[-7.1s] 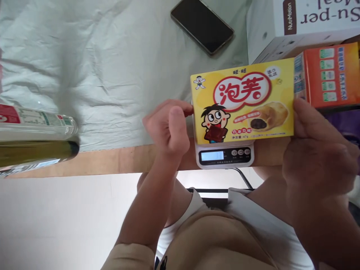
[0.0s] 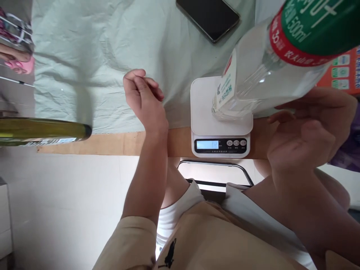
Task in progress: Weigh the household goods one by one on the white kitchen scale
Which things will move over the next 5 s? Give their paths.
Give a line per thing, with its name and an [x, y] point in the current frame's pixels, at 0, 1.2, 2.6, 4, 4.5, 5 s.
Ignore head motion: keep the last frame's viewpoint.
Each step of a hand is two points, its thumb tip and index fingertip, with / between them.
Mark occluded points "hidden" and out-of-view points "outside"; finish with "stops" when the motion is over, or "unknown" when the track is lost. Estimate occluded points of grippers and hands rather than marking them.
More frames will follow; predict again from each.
clear plastic bottle with green and red label: [273, 64] [273, 64] outside outside stops
left hand: [136, 77]/[146, 78] [192, 62]/[189, 70] [174, 76]/[181, 86] unknown
right hand: [297, 125]/[302, 89] [268, 116]/[289, 79] [342, 141]/outside [205, 206]/[207, 204] [189, 203]/[191, 198] [186, 193]/[190, 191]

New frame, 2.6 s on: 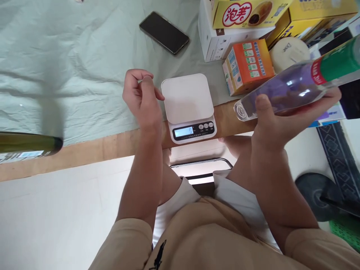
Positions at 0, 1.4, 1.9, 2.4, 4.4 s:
clear plastic bottle with green and red label: [295, 86] [271, 94] stops
dark green glass wine bottle: [28, 146] [28, 146] [18, 144] [5, 142] [205, 53]
right hand: [255, 103]/[308, 85] [183, 171]/[182, 166] [171, 176]/[173, 175] [168, 169]/[172, 169] [250, 113]/[245, 78]

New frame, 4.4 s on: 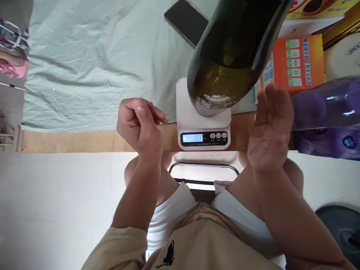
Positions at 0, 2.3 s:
left hand: [139, 99]/[150, 103] [163, 107]/[170, 103]
right hand: [280, 138]/[284, 92] [244, 190]/[253, 145]

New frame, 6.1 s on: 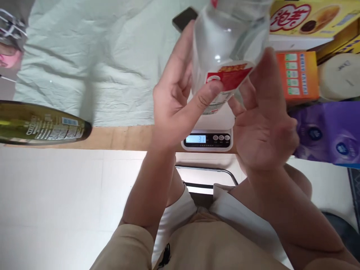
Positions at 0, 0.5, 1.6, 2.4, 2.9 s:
clear plastic bottle with green and red label: [228, 49] [240, 50] [239, 51] [60, 87] [34, 130]
left hand: [224, 91]/[225, 28] [213, 91]/[221, 44] [187, 77]/[197, 64] [108, 115]/[72, 109] [84, 127]/[57, 145]
right hand: [287, 119]/[254, 45] [292, 113]/[272, 70] [249, 111]/[259, 92] [250, 114]/[261, 96] [239, 114]/[246, 99]

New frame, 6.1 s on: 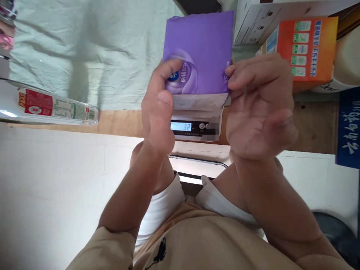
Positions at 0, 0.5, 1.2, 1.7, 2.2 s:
purple tissue pack: [198, 59] [197, 59] [197, 59] [197, 59] [174, 66]

